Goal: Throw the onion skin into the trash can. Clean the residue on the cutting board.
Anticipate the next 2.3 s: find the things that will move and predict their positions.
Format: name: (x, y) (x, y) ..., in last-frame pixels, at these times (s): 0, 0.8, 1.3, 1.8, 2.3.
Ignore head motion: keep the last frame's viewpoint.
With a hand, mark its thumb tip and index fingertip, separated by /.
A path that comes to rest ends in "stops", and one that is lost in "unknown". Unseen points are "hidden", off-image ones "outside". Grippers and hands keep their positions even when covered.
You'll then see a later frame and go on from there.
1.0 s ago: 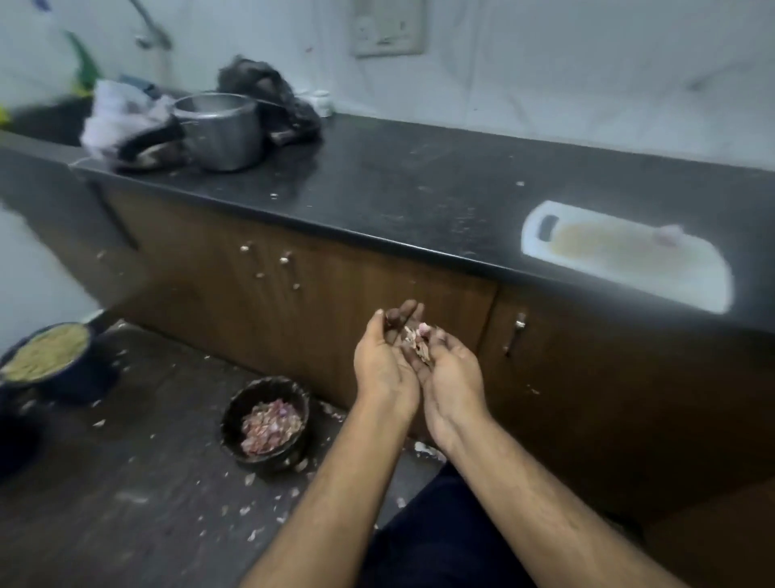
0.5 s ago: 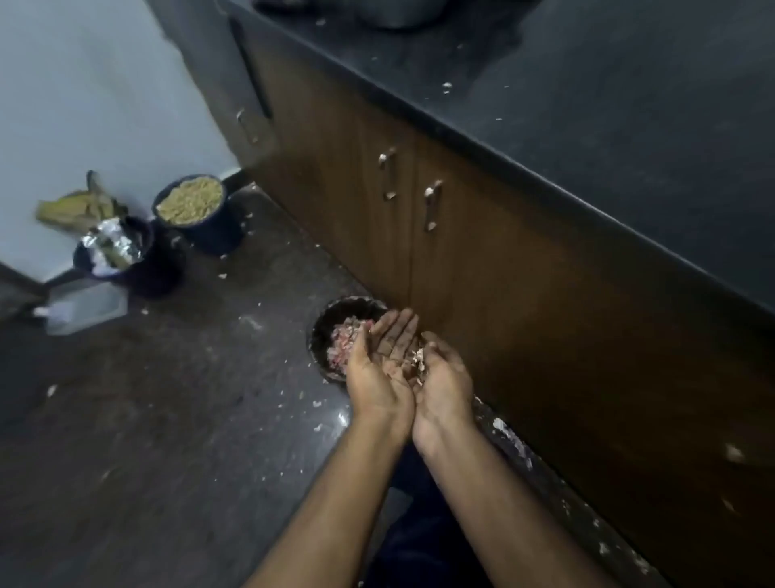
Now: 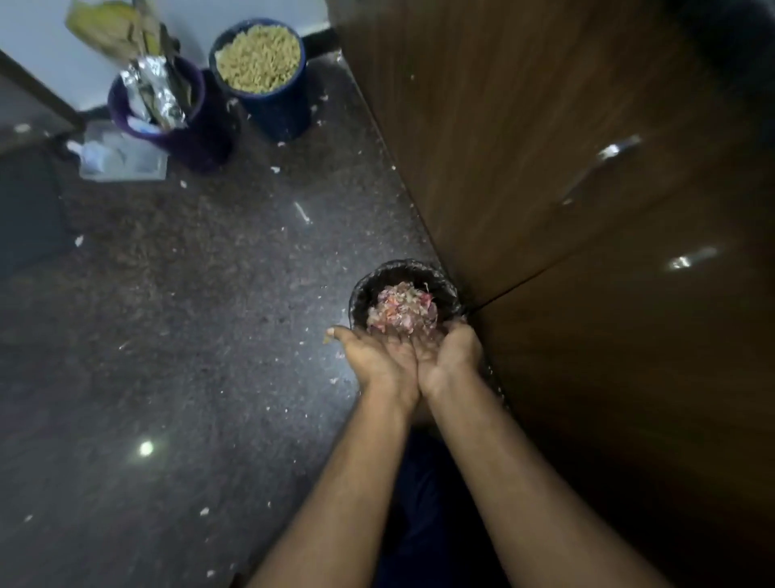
left hand: (336, 320)/(370, 318) outside unknown
right hand: (446, 319)/(425, 312) outside unknown

